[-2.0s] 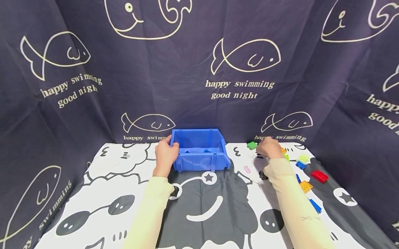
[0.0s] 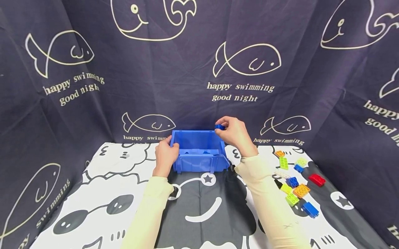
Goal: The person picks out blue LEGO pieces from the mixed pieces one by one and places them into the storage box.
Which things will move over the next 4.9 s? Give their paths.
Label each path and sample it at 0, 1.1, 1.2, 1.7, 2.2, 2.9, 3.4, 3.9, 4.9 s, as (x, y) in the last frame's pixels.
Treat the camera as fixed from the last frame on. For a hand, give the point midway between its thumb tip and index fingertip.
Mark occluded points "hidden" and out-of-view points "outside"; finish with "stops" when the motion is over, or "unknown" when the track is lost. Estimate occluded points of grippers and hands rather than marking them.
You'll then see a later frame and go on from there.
small blue LEGO brick: (219, 127) (209, 136) (208, 136) (206, 139) hidden hidden hidden hidden hidden
right hand: (221, 128) (209, 137) (209, 137) (207, 140) (208, 141) (210, 141) (217, 142) (232, 146) (287, 153)

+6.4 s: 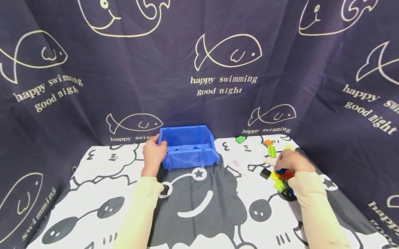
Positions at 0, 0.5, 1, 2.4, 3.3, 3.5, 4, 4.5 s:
dark blue square LEGO brick: (281, 170) (281, 171) (282, 168) (276, 147) (269, 143) (265, 143) (249, 134) (226, 125)
right hand: (283, 170) (283, 169) (284, 167) (279, 150) (270, 144) (268, 143) (252, 135) (228, 126)

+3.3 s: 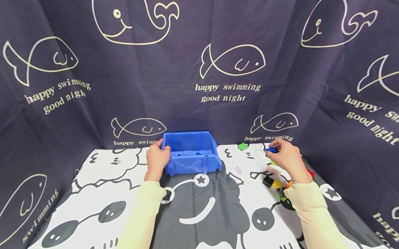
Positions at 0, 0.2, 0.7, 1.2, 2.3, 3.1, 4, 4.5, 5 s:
dark blue square LEGO brick: (272, 150) (268, 149) (253, 140) (230, 131) (201, 141) (199, 146) (198, 152) stops
right hand: (273, 151) (271, 150) (255, 141) (232, 132) (202, 142) (202, 148) (209, 143) (240, 140) (270, 144)

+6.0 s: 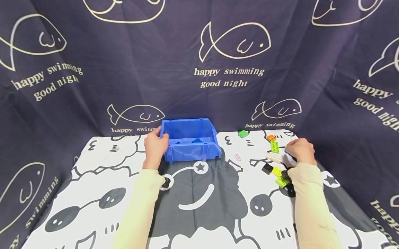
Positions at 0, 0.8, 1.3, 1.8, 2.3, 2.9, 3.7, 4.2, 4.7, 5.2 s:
small blue LEGO brick: hidden hidden hidden hidden hidden (289, 138) (276, 131) (251, 125) (226, 120) (207, 124)
right hand: (293, 149) (293, 151) (294, 154) (294, 153) (295, 148) (294, 140) (278, 130) (254, 125) (229, 120) (208, 125)

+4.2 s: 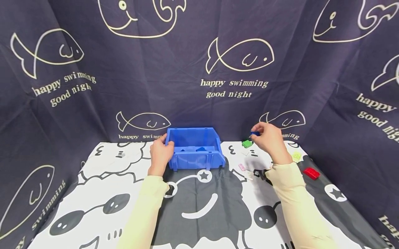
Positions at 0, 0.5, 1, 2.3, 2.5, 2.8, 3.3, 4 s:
small blue LEGO brick: (255, 133) (230, 128) (211, 131) hidden hidden hidden hidden hidden
right hand: (258, 134) (233, 128) (213, 133) (202, 144) (203, 144) (205, 141) (216, 134) (271, 139)

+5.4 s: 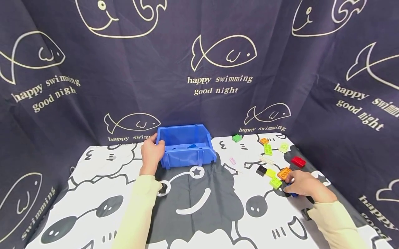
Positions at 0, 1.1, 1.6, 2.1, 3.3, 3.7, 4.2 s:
long blue LEGO brick: (293, 193) (288, 178) (281, 165) (263, 154) (201, 130) (190, 134) (183, 138)
right hand: (292, 188) (293, 181) (285, 169) (266, 155) (204, 130) (192, 136) (187, 139)

